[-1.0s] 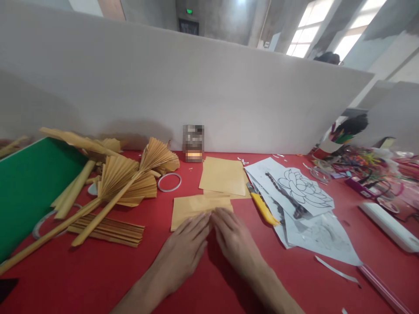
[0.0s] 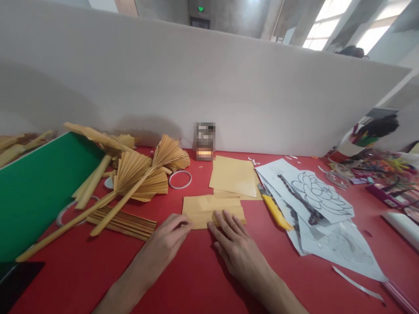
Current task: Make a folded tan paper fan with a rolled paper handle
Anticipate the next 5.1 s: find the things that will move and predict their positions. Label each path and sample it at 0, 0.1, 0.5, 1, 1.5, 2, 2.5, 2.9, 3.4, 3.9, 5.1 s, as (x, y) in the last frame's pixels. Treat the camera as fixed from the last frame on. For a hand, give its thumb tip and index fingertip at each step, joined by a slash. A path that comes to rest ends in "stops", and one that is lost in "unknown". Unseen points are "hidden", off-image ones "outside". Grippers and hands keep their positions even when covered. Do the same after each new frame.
pleated tan paper sheet: (212, 211) (212, 211) (213, 212) (212, 211) (213, 211) (213, 212) (210, 215) (201, 224) (191, 217) (214, 207) (210, 210)
left hand: (187, 229)/(198, 229) (188, 228)/(197, 227) (184, 230)/(196, 222) (198, 246)/(204, 226) (191, 246)/(199, 227) (184, 250)/(193, 228) (182, 252)/(191, 236) (202, 284)/(208, 254) (200, 281)/(214, 256) (195, 221)/(205, 218) (195, 217)/(185, 228)
right hand: (220, 242)/(208, 224) (219, 242)/(208, 224) (218, 241)/(208, 224) (223, 239)/(214, 223) (241, 238)/(230, 222) (253, 238)/(243, 223) (229, 234)/(220, 230) (225, 232)/(232, 214) (216, 216)/(211, 216) (220, 225)/(217, 230) (227, 212)/(231, 219)

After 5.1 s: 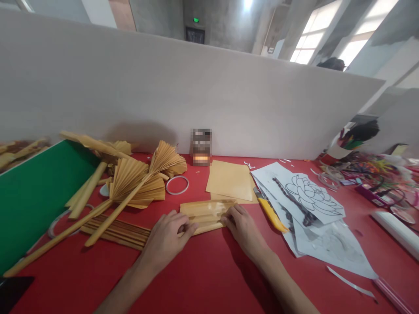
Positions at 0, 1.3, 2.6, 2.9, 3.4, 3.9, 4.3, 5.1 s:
left hand: (193, 222)/(183, 234) (193, 220)/(181, 234) (211, 244)/(222, 224) (208, 245)/(221, 226) (208, 245)/(219, 225) (207, 245)/(219, 225) (208, 245)/(219, 226) (201, 210)/(206, 207)
right hand: (225, 217)/(228, 224) (229, 216)/(235, 223) (232, 217)/(236, 224) (232, 218)/(237, 224) (240, 217)/(245, 223) (239, 215)/(244, 221) (234, 230)/(230, 223) (226, 244)/(231, 222)

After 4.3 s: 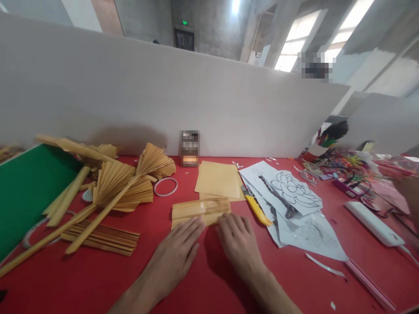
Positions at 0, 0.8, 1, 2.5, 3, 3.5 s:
left hand: (196, 243)/(207, 224) (189, 210)/(194, 206) (186, 162)/(181, 151) (186, 133)/(184, 142) (176, 146)/(174, 142) (189, 164)/(184, 154)
right hand: (221, 227)/(218, 221) (213, 241)/(219, 220) (215, 239)/(218, 220) (217, 235)/(217, 218) (220, 235)/(217, 220) (222, 233)/(218, 219)

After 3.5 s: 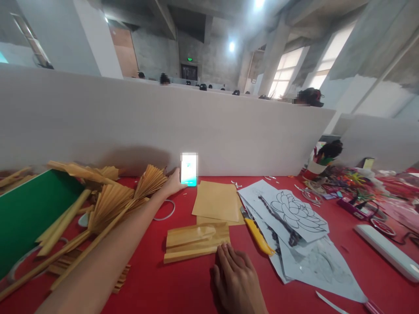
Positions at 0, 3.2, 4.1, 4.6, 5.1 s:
right hand: (220, 265)/(215, 248) (223, 263)/(215, 247) (223, 263)/(217, 249) (200, 193)/(199, 179) (185, 172)/(189, 154)

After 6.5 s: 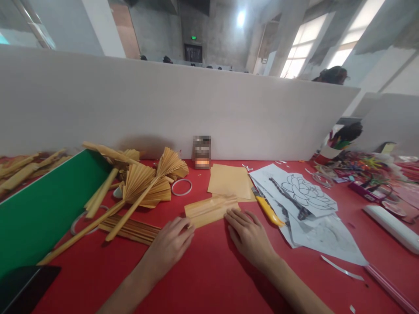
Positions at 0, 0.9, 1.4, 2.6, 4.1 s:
pleated tan paper sheet: (211, 210) (209, 207) (198, 195) (201, 220) (201, 229)
left hand: (190, 234)/(196, 232) (191, 226)/(197, 225) (195, 220)/(197, 212) (190, 224)/(197, 221) (185, 220)/(185, 221)
right hand: (232, 226)/(224, 216) (222, 218)/(215, 215) (201, 221)/(203, 216) (212, 223)/(207, 222) (224, 213)/(226, 206)

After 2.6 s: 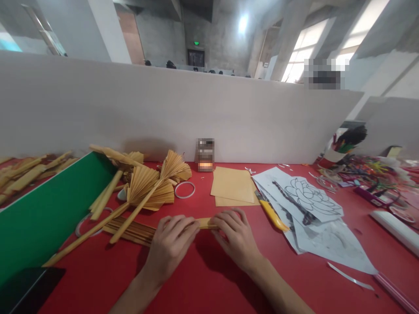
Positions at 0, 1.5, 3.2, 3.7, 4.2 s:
pleated tan paper sheet: (205, 223) (205, 233) (215, 218) (214, 212) (217, 223)
left hand: (195, 227)/(201, 224) (189, 223)/(189, 224) (209, 208)/(208, 216) (191, 219)/(204, 213) (202, 241)/(208, 241)
right hand: (216, 227)/(212, 225) (229, 216)/(230, 210) (233, 208)/(228, 204) (238, 213)/(230, 211) (234, 237)/(230, 240)

